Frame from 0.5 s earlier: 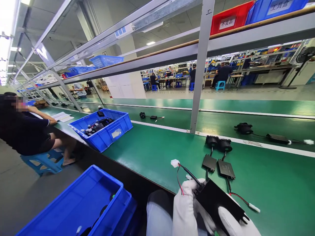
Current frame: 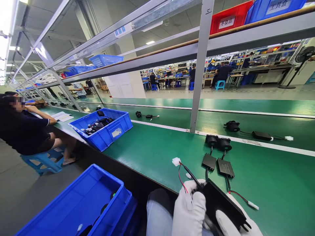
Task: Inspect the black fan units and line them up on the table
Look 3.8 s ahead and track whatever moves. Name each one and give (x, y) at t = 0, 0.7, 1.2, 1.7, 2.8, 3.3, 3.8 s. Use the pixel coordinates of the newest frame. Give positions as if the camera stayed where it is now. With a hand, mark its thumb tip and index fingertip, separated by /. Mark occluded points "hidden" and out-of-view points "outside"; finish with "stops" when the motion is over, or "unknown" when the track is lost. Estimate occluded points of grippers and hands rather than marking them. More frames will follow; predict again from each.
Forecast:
black fan unit with cabled driver box: (220, 205) (223, 197) (206, 192) (205, 193) (235, 195) (275, 178) (228, 168)
left hand: (199, 187)/(202, 183) (149, 173)/(153, 169) (205, 189)/(201, 186) (202, 192)/(199, 177) (226, 182)/(218, 192) (275, 165)/(278, 184) unknown

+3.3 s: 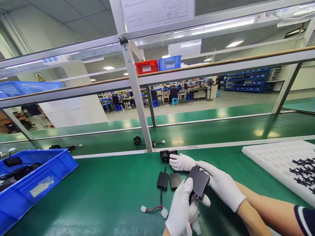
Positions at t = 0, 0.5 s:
black fan unit with cabled driver box: (198, 182) (174, 184)
right hand: (193, 170)/(192, 164) (181, 183)/(182, 168)

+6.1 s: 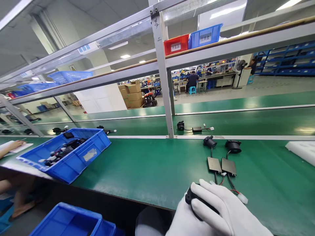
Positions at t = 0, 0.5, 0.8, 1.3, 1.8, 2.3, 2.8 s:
black fan unit with cabled driver box: (198, 202) (215, 212) (235, 186) (254, 193) (256, 199) (252, 199) (252, 205)
left hand: (203, 194)/(212, 194) (207, 184)/(216, 184) (231, 190)/(259, 224) (254, 202)/(242, 204) outside/(230, 187) (237, 204)/(233, 204) (250, 226)/(235, 209)
right hand: (205, 206)/(190, 202) (208, 209)/(207, 187) (244, 162)/(232, 134) (267, 163)/(245, 152) (289, 166)/(263, 151) (299, 171)/(262, 160) (278, 165)/(238, 162)

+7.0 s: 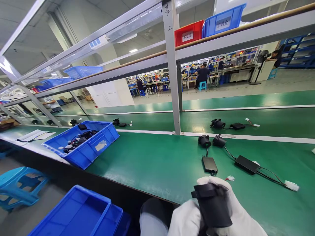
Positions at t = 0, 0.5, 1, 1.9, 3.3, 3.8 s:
black fan unit with cabled driver box: (213, 205) (191, 199) (188, 215) (199, 204) (210, 194) (209, 198)
left hand: (199, 200)/(210, 213) (199, 194)/(204, 192) (187, 214)/(199, 217) (190, 201)/(216, 214) outside/(210, 203) (192, 192)/(205, 202)
right hand: (206, 222)/(206, 181) (203, 209)/(184, 188) (213, 217)/(206, 177) (196, 206)/(190, 194) (215, 158)/(201, 149) (217, 160)/(204, 152)

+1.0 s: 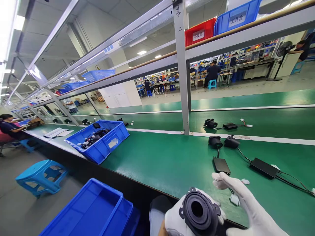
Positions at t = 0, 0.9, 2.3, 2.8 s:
black fan unit with cabled driver box: (199, 212) (211, 202) (222, 194) (222, 197)
left hand: (199, 210)/(211, 215) (201, 199)/(229, 214) outside/(223, 203) (204, 189)/(217, 201)
right hand: (226, 217)/(219, 177) (208, 204)/(201, 192) (228, 158)/(212, 148) (230, 160)/(216, 152)

